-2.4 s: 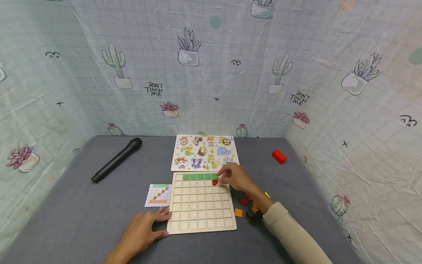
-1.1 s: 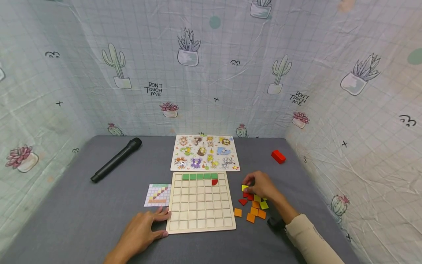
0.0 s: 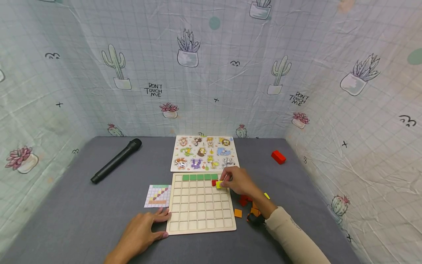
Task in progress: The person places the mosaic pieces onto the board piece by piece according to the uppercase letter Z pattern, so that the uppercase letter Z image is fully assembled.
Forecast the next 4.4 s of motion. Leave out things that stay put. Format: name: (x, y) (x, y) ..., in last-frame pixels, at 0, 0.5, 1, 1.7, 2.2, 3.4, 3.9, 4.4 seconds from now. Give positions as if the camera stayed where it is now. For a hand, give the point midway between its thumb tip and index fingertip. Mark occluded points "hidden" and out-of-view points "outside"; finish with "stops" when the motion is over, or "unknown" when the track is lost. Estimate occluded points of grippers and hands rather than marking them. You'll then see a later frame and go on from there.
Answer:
yellow square tile: (218, 185) (209, 184) stops
red quarter-circle tile: (246, 196) (246, 196) (246, 196) (246, 196) (246, 196) (243, 196) (232, 188) (223, 184)
right hand: (220, 184) (210, 183) (206, 183) (209, 181) (227, 180) (242, 197) (230, 191) (222, 185)

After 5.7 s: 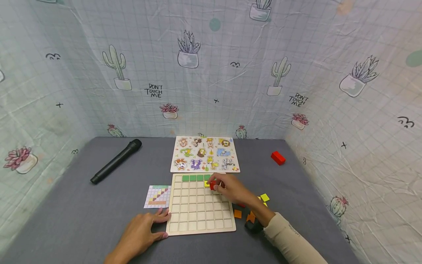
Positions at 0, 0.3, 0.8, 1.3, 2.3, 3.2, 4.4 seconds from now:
right hand: (209, 186) (210, 186) (208, 190) (207, 192) (209, 192) (238, 190) (254, 201)

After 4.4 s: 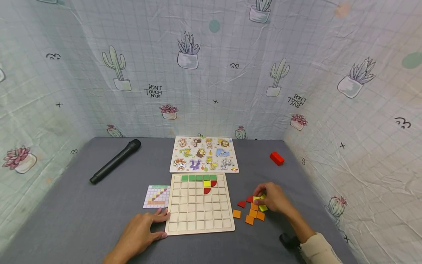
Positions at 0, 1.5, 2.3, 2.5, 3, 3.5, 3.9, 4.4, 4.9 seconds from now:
yellow square tile: (256, 199) (215, 191) (200, 192) stops
right hand: (253, 201) (215, 191) (200, 191) (199, 192) (199, 190) (198, 193) (211, 185) (236, 187) (246, 200)

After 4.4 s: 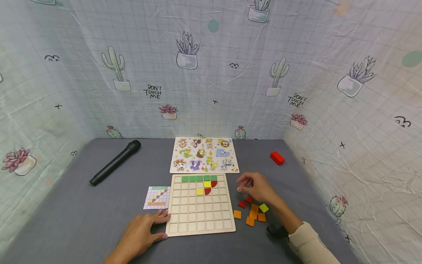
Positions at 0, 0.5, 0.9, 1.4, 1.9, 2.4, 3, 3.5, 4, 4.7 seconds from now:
red quarter-circle tile: (249, 199) (249, 199) (248, 198) (244, 195) (228, 193) (210, 196) (202, 199) stops
right hand: (237, 187) (246, 200) (247, 201) (243, 197) (225, 193) (209, 196) (201, 198) (197, 198) stops

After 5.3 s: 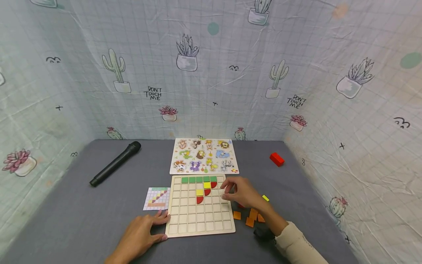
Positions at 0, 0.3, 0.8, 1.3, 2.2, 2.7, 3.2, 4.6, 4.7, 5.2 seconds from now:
yellow square tile: (266, 198) (266, 198) (266, 198) (264, 199) (253, 196) (227, 192) (205, 195) (191, 201) stops
right hand: (220, 194) (239, 192) (259, 195) (261, 201) (252, 196) (227, 193) (205, 195) (199, 196) (202, 194) (224, 189)

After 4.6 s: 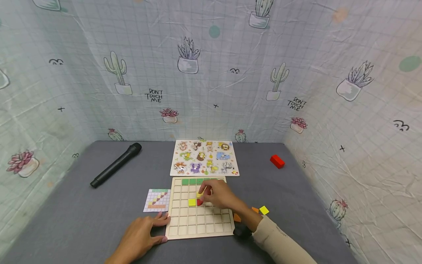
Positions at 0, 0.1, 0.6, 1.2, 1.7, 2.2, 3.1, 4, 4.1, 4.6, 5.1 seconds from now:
red quarter-circle tile: (242, 208) (242, 208) (242, 208) (242, 208) (241, 207) (235, 204) (199, 210) (191, 211) stops
right hand: (199, 197) (203, 196) (225, 191) (240, 205) (240, 209) (233, 206) (199, 210) (189, 210) (189, 211) (190, 211) (203, 209)

